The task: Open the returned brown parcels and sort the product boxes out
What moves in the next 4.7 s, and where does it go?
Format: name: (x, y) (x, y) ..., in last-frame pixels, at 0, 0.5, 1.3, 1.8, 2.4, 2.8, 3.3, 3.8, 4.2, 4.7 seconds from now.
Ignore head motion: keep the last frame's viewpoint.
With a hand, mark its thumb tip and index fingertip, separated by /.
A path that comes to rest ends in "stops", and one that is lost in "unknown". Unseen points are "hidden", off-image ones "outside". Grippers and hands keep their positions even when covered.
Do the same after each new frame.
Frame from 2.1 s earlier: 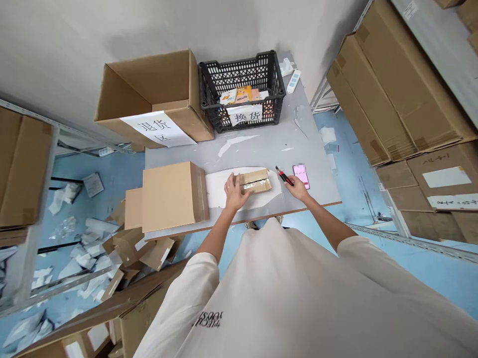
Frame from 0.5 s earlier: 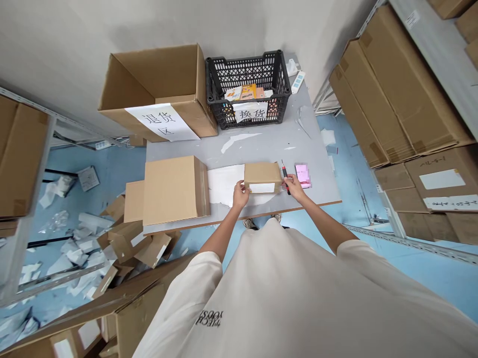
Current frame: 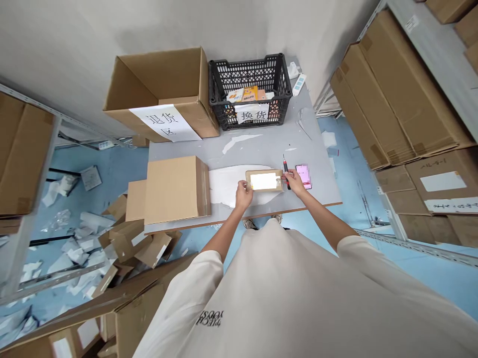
red and black utility knife: (286, 170) (270, 167) (260, 173) (258, 172) (258, 173) (270, 172) (296, 172) (294, 173) (288, 170) (291, 177)
left hand: (249, 190)/(247, 182) (253, 194)/(254, 178) (252, 197)/(257, 181) (252, 197)/(256, 182) (251, 199)/(256, 182) (250, 199)/(256, 182) (253, 194)/(256, 181) (264, 184)/(266, 175) stops
right hand: (282, 170)/(285, 172) (275, 166)/(272, 168) (259, 174)/(259, 174) (258, 172)/(261, 176) (258, 173)/(261, 174) (270, 172)/(273, 174) (299, 173)/(304, 178) (295, 174)/(296, 176) (293, 171)/(289, 171) (291, 179)/(290, 181)

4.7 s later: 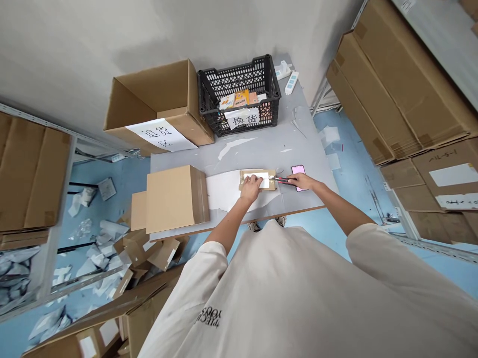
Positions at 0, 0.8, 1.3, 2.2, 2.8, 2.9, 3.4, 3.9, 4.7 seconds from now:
red and black utility knife: (286, 180) (284, 184) (286, 182) (286, 181) (294, 169) (291, 167) (266, 171) (270, 180) (274, 183)
left hand: (259, 190)/(261, 181) (259, 190)/(263, 180) (259, 180)/(262, 170) (260, 179)/(262, 170) (260, 180)/(262, 171) (261, 182)/(261, 172) (251, 195)/(253, 188) (253, 184)/(251, 177) (255, 196)/(262, 184)
right hand: (285, 182)/(285, 184) (284, 185)/(283, 188) (288, 185)/(286, 184) (287, 184)/(286, 179) (296, 173)/(295, 166) (292, 172)/(291, 166) (266, 176)/(267, 174) (266, 182)/(272, 183) (269, 179)/(272, 183)

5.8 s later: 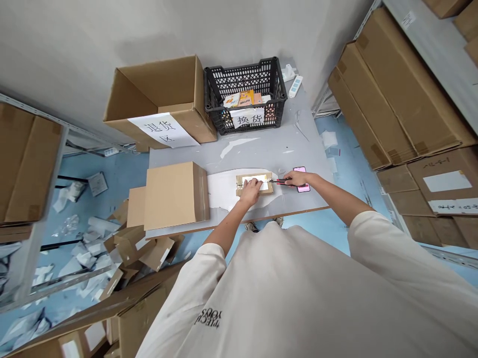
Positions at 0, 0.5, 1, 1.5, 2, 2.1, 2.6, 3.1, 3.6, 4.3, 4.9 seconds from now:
red and black utility knife: (282, 181) (291, 194) (288, 191) (283, 186) (280, 184) (283, 184) (288, 179) (287, 180) (292, 186) stops
left hand: (257, 194)/(261, 184) (257, 194)/(262, 185) (257, 194)/(263, 185) (257, 185)/(259, 174) (258, 184)/(260, 172) (258, 184)/(260, 172) (257, 189)/(256, 175) (236, 194)/(233, 187) (243, 194)/(240, 184) (246, 199)/(246, 201) (248, 201)/(252, 196)
right hand: (284, 185)/(285, 187) (284, 196)/(287, 195) (281, 191)/(285, 192) (285, 188)/(280, 184) (282, 189)/(278, 182) (286, 187)/(282, 180) (291, 186)/(290, 182) (289, 185)/(288, 180) (273, 176)/(272, 171) (265, 179)/(263, 172) (263, 185)/(262, 172)

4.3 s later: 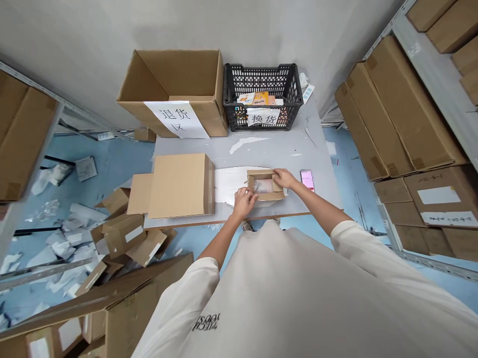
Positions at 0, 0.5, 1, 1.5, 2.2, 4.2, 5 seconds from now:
white foam wrapping pouch: (264, 185) (264, 185) (264, 185) (264, 185) (253, 190) hidden (288, 167)
left hand: (254, 195)/(253, 198) (255, 198)/(259, 194) (251, 197)/(252, 178) (253, 198)/(253, 175) (253, 202)/(251, 178) (250, 200)/(249, 176) (252, 200)/(251, 183)
right hand: (274, 178)/(271, 171) (271, 184)/(270, 171) (277, 182)/(273, 169) (288, 184)/(285, 175) (254, 193)/(248, 188) unknown

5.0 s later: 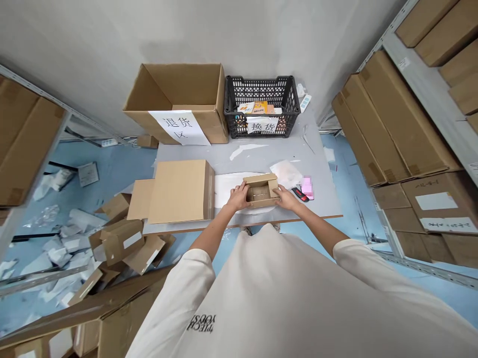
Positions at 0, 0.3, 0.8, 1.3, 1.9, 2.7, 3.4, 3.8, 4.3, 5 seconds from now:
small brown cardboard parcel: (260, 191) (256, 187) (238, 160) (230, 157) stops
white foam wrapping pouch: (287, 173) (287, 173) (287, 173) (287, 173) (284, 172) (282, 176) (272, 180) (271, 185) (278, 181) (265, 159)
left hand: (251, 205)/(251, 189) (247, 201)/(245, 195) (231, 174)/(234, 168) (229, 179)/(230, 166) (255, 187)/(259, 179) (279, 190)/(278, 182) (273, 191)/(268, 183) (267, 195)/(268, 187) (279, 186)/(279, 186) (262, 164)/(263, 162)
right hand: (276, 201)/(272, 192) (273, 197)/(272, 197) (256, 170)/(256, 171) (247, 166)/(245, 164) (283, 183)/(281, 180) (291, 178)/(290, 171) (280, 181)/(279, 180) (282, 186)/(280, 186) (282, 181)/(280, 176) (268, 161)/(263, 157)

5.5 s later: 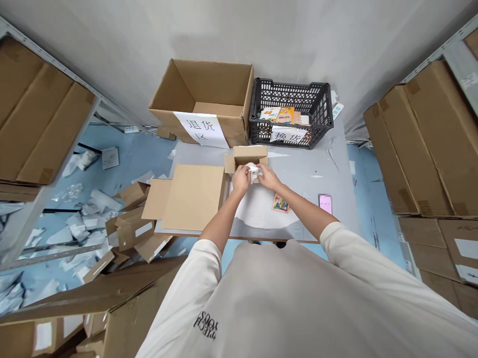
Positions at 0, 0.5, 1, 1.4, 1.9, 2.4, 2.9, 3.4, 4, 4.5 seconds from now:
flat peach illustrated product box: (281, 202) (281, 202) (281, 202) (283, 198) (282, 203) (291, 195) (292, 191) (292, 195) (290, 195) (282, 191)
left hand: (249, 171)/(251, 170) (252, 169)/(253, 168) (276, 184)/(279, 181) (276, 206)/(277, 201) (281, 204)/(277, 206) (284, 196)/(281, 194) (287, 187)/(283, 194) (281, 189)/(281, 194) (285, 189)/(284, 192) (277, 192)/(276, 193)
right hand: (258, 175)/(253, 167) (261, 177)/(257, 170) (290, 186)/(286, 182) (287, 207)/(284, 203) (287, 211)/(286, 206) (298, 198)/(296, 197) (295, 196)/(292, 192) (299, 196)/(298, 194) (296, 202)/(291, 196) (288, 201)/(287, 199)

